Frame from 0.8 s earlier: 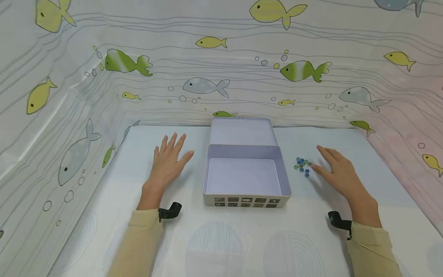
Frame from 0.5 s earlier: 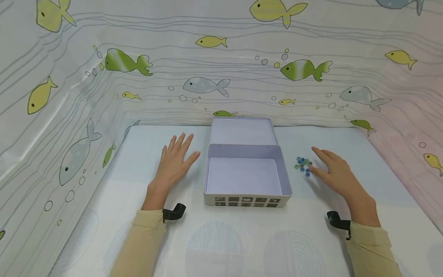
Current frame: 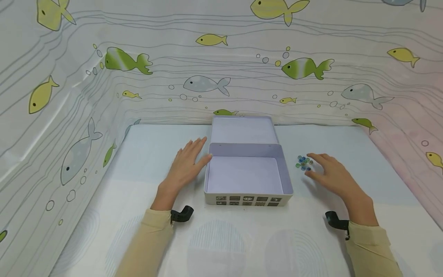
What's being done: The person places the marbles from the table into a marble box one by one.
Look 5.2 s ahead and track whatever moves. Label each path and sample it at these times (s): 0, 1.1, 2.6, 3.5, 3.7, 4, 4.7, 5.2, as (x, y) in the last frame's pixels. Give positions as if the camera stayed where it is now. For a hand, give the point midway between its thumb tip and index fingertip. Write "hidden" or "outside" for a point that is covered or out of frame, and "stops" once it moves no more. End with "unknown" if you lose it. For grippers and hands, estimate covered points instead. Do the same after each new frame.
blue glass marble: (308, 173) (308, 173) (308, 169) (298, 164) (293, 164) (283, 164) (267, 172) (267, 179)
right hand: (304, 164) (304, 176) (303, 173) (293, 165) (288, 165) (278, 167) (261, 176) (260, 180)

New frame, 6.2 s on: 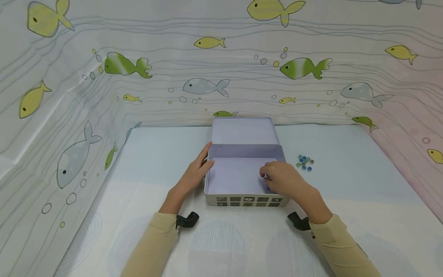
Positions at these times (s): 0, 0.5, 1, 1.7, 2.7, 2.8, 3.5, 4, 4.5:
right hand: (260, 180) (263, 176) (277, 165) (293, 161) (308, 166) (308, 167) (306, 170) (305, 170) (306, 165)

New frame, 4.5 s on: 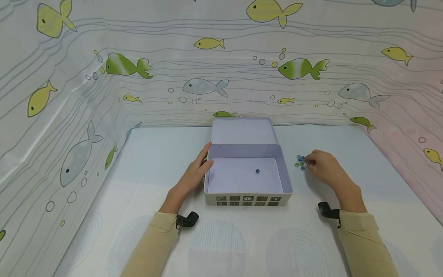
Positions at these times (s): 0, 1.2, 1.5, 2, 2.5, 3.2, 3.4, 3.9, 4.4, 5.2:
blue glass marble: (307, 163) (286, 157) (280, 158) (269, 164) (264, 169) (264, 175) (265, 175) (264, 175) (267, 178) (275, 184)
right hand: (304, 164) (281, 159) (275, 161) (264, 166) (259, 173) (260, 178) (259, 178) (259, 177) (263, 173) (276, 163)

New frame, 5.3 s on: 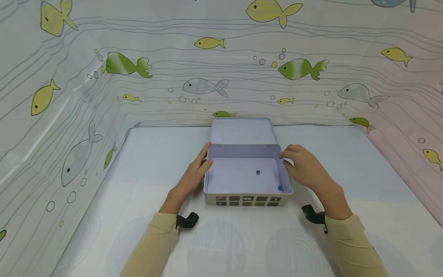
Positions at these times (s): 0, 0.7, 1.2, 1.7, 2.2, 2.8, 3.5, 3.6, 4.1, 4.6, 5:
blue-green glass marble: (303, 168) (303, 168) (303, 168) (303, 168) (302, 167) (302, 167) (300, 163) (300, 163) (295, 160) (289, 157) (281, 155)
right hand: (279, 162) (294, 159) (299, 162) (301, 167) (300, 170) (299, 171) (296, 167) (295, 166) (291, 162) (286, 160) (277, 159)

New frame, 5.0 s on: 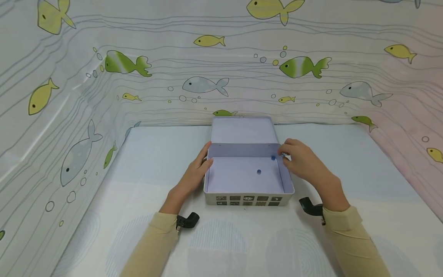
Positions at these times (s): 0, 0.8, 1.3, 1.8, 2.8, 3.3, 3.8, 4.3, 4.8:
blue-green glass marble: (282, 155) (264, 165) (260, 169) (261, 172) (264, 189) stops
right hand: (278, 159) (258, 170) (255, 173) (256, 174) (259, 169) (263, 165) (273, 158) (285, 154) (291, 156)

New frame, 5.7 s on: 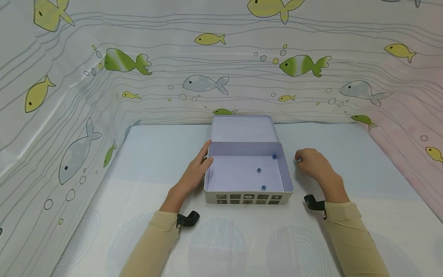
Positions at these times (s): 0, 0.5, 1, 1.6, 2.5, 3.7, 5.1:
green glass marble: (298, 162) (298, 162) (298, 162) (296, 157) (290, 154) (272, 156) (262, 168)
right hand: (296, 161) (295, 162) (294, 163) (290, 159) (285, 154) (265, 158) (257, 170)

